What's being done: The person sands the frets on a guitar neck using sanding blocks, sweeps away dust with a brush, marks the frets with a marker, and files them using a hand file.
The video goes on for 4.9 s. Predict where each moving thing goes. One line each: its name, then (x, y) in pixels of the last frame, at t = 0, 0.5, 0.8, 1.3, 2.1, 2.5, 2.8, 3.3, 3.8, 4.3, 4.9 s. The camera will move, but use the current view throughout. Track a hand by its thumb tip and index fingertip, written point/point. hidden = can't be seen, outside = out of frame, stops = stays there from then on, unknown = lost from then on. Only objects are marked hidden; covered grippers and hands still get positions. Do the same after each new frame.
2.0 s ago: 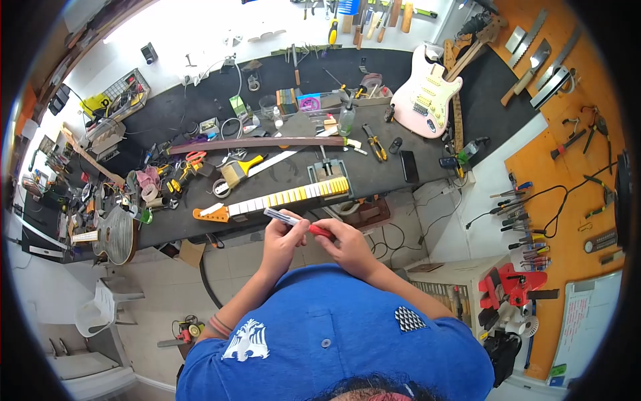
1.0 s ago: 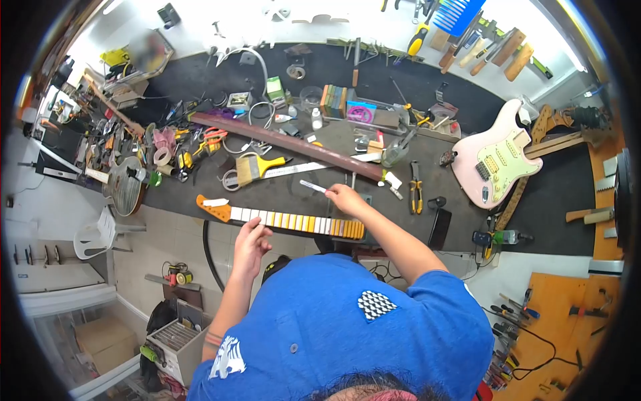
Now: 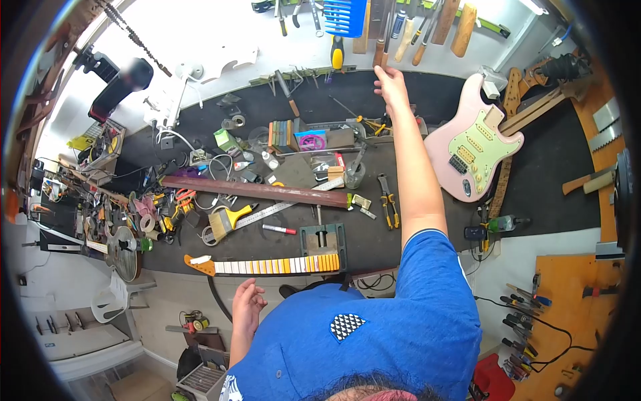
red marker with silver-white barrel: (278, 230) (278, 230) hidden hidden (241, 319) (344, 221) (398, 157) (382, 130) (371, 111) (349, 122) hidden
metal hand file with wooden handle: (388, 35) (396, 46) (306, 165) (180, 318) (207, 344) (235, 347) (236, 337) (246, 321) (249, 319) (250, 327) (237, 327)
left hand: (250, 285)/(254, 280) (264, 280)/(267, 275) (281, 270)/(282, 258) (201, 312)/(210, 312) (223, 351)/(228, 352) (243, 353)/(245, 356) (244, 345)/(247, 348) (251, 335)/(251, 338) (254, 335)/(254, 339) (257, 342)/(257, 345) (247, 331)/(251, 332)
right hand: (375, 66)/(382, 69) (389, 80)/(383, 91) (318, 205)/(314, 219) (271, 304)/(275, 307) (263, 309)/(265, 308) (363, 223)/(364, 208) (394, 170)/(393, 161) (389, 135)/(392, 134) (376, 110)/(375, 109) (374, 119)/(373, 115) (304, 160)/(291, 156)

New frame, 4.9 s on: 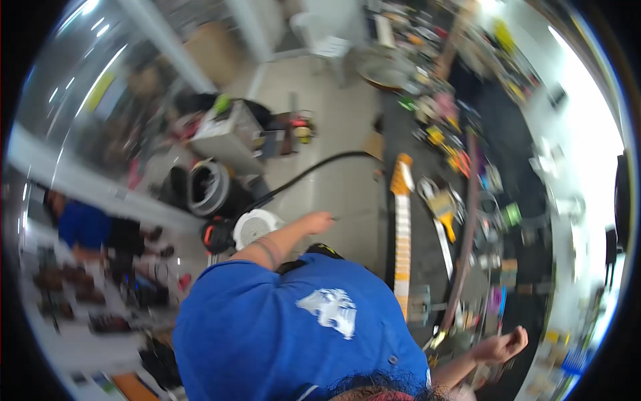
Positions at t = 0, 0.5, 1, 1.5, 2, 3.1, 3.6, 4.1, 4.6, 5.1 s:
metal hand file with wooden handle: (343, 218) (229, 218) (185, 299) (161, 357) (151, 364) (153, 369) (148, 307) (255, 161) (342, 157) (358, 155)
left hand: (331, 223)/(327, 223) (235, 229)/(239, 235) (157, 325)/(161, 323) (157, 350)/(159, 349) (150, 358)/(153, 358) (152, 366)/(154, 364) (149, 305)/(149, 304) (245, 181)/(250, 177) (328, 167)/(331, 163) (350, 163)/(351, 160)
right hand: (511, 336)/(518, 329) (312, 221)/(307, 222) (236, 219)/(237, 220) (244, 210)/(244, 211) (249, 216)/(249, 217) (270, 217)/(270, 218) (244, 228)/(247, 228) (335, 227)/(331, 222) (441, 230)/(448, 225) (446, 220)/(454, 219)

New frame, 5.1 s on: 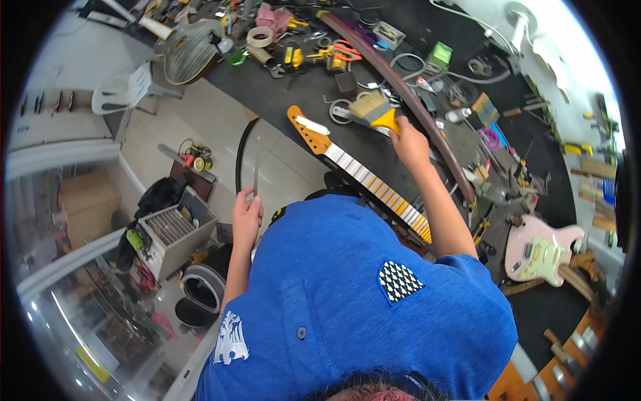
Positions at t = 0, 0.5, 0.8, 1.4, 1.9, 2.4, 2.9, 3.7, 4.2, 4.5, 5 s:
metal hand file with wooden handle: (255, 178) (268, 148) (248, 175) (220, 185) (229, 193) (250, 201) (246, 209) (241, 218) (282, 210) (288, 191) (315, 161)
paintbrush with yellow handle: (380, 114) (416, 245) (430, 257) (318, 205) (316, 198) (412, 247) (260, 211) (272, 224) (314, 186) (380, 122) (385, 138)
left hand: (258, 197)/(256, 189) (261, 169)/(262, 158) (242, 194)/(245, 183) (218, 206)/(220, 195) (223, 211)/(227, 199) (236, 209)/(248, 203) (233, 222)/(244, 214) (247, 232)/(245, 223) (283, 234)/(276, 220) (286, 219)/(289, 212) (303, 183)/(306, 172)
right hand: (390, 134)/(397, 124) (418, 258)/(425, 252) (429, 263)/(435, 263) (336, 210)/(339, 203) (333, 210)/(335, 200) (403, 256)/(409, 249) (283, 231)/(286, 215) (301, 232)/(293, 219) (344, 191)/(336, 176) (389, 143)/(391, 129) (354, 172)/(352, 157)

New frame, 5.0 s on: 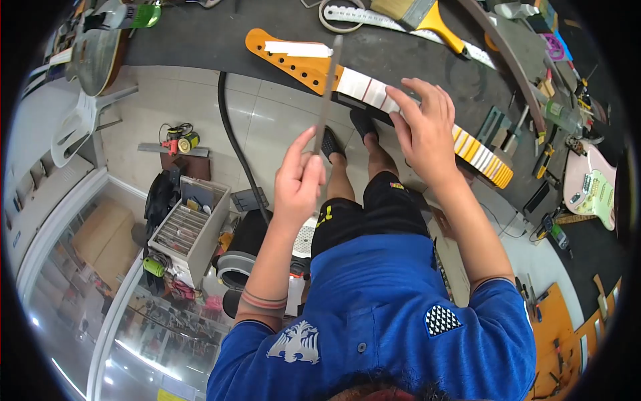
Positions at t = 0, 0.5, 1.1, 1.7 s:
metal hand file with wooden handle: (324, 110) (348, 132) (357, 117) (349, 138)
left hand: (316, 159)/(313, 134) (327, 179)/(329, 154) (335, 165)/(339, 138) (330, 178)/(334, 153)
right hand: (401, 114)/(393, 88) (388, 120)/(372, 98) stops

